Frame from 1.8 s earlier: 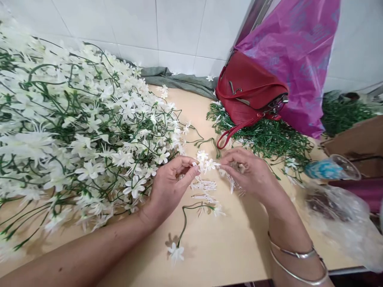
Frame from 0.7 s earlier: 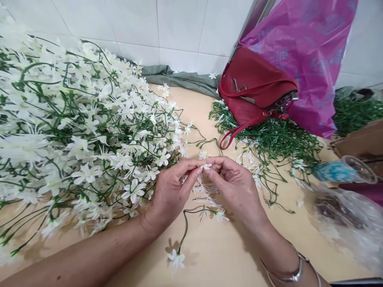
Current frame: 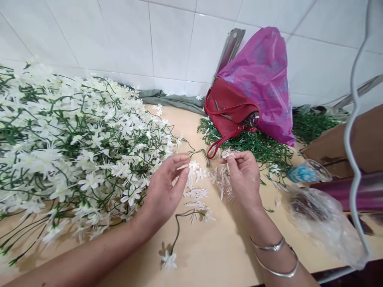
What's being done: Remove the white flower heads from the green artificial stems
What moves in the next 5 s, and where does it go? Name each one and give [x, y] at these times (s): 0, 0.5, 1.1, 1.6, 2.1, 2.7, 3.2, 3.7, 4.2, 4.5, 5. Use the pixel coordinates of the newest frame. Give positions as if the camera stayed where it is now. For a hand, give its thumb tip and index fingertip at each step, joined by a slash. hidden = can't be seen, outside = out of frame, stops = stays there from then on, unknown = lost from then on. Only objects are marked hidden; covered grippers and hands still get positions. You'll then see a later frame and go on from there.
small white flower head: [227, 155] [232, 154] [233, 152] [233, 152] [231, 152] [205, 178] [204, 177] [200, 179] stops
short green stem piece: hidden hidden hidden hidden [218, 140] [195, 173] [198, 176] [197, 178] [195, 178] hidden hidden
left hand: [190, 169]/[191, 159] [195, 163]/[198, 168] [216, 176]/[222, 179] [201, 161]/[205, 163] [211, 142]/[217, 142] [191, 177]/[193, 179] [193, 178]/[195, 182] [194, 179]/[193, 184] stops
right hand: [227, 154]/[232, 156] [231, 154]/[234, 156] [236, 151]/[239, 154] [234, 152]/[237, 155] [231, 152]/[234, 152] [204, 178]/[204, 176] [202, 177]/[204, 175] [198, 178]/[201, 178] [194, 179]/[198, 180] stops

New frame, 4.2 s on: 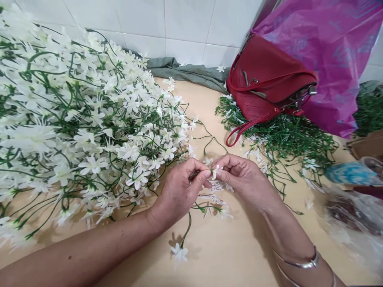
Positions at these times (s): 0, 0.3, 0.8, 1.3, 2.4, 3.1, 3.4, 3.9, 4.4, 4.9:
small white flower head: [215, 171] [215, 172] [217, 172] [217, 174] [215, 166] [202, 158] [205, 158] [214, 161] stops
left hand: [209, 171]/[208, 178] [210, 172]/[209, 178] [209, 172]/[210, 178] [212, 173]/[212, 180] [209, 168]/[214, 165] [201, 160]/[201, 157] [206, 158]/[205, 154] [212, 166]/[215, 162] [210, 165]/[212, 160] [210, 166]/[215, 165]
right hand: [212, 172]/[216, 172] [213, 171]/[216, 172] [214, 172]/[216, 170] [215, 174]/[219, 175] [219, 167]/[214, 166] [220, 165]/[219, 171] [226, 161]/[227, 164] [216, 163]/[223, 161] [215, 163]/[216, 157] [215, 162]/[217, 160]

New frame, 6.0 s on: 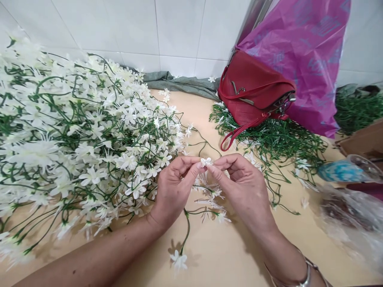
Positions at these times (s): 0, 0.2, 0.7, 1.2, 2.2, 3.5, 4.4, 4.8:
small white flower head: [206, 162] [208, 162] [208, 163] [213, 166] [214, 167] [212, 165] [213, 164] [217, 168]
left hand: [203, 164]/[204, 163] [205, 166]/[206, 165] [207, 169]/[207, 168] [204, 170]/[211, 170] [210, 172]/[214, 170] [207, 170]/[208, 170] [205, 169]/[211, 170] [206, 170]/[212, 171]
right hand: [209, 165]/[214, 166] [209, 165]/[214, 167] [211, 165]/[210, 169] [210, 169]/[210, 158] [214, 167]/[220, 172] [211, 167]/[213, 173] [217, 166]/[219, 163] [218, 167]/[219, 170]

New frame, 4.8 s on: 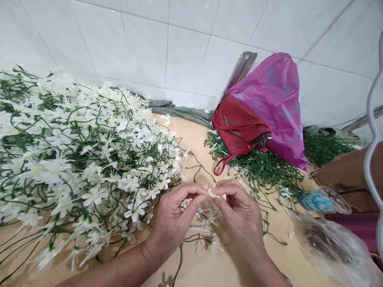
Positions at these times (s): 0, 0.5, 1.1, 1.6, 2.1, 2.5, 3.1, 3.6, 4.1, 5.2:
small white flower head: [212, 194] [212, 195] [211, 193] [216, 197] [214, 199] [216, 190] [224, 181] [222, 182] [206, 207] [199, 202]
left hand: [202, 195]/[207, 196] [206, 197]/[209, 195] [207, 197]/[212, 194] [211, 204]/[214, 200] [208, 202]/[216, 203] [195, 189]/[203, 188] [185, 242]/[188, 247] [175, 234]/[184, 246] [193, 202]/[196, 203] [194, 203]/[196, 210]
right hand: [213, 192]/[213, 196] [211, 193]/[214, 198] [212, 192]/[214, 195] [210, 195]/[215, 197] [212, 195]/[215, 198] [216, 188]/[219, 190] [222, 181]/[227, 182] [218, 181]/[223, 183] [207, 205]/[207, 206] [197, 202]/[201, 203]

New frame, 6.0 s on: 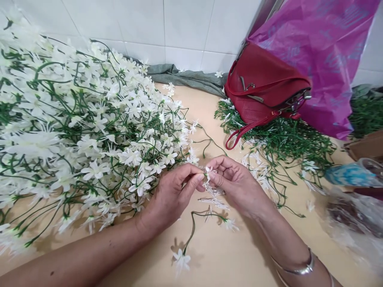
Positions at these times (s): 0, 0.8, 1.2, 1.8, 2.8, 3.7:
left hand: [201, 176]/[204, 183] [204, 176]/[206, 184] [205, 177]/[209, 188] [205, 178]/[207, 186] [204, 177]/[207, 186] [150, 135]/[169, 123]
right hand: [207, 172]/[208, 170] [210, 176]/[214, 180] [211, 176]/[214, 181] [206, 176]/[213, 181] [211, 176]/[213, 178] [260, 165]/[252, 161]

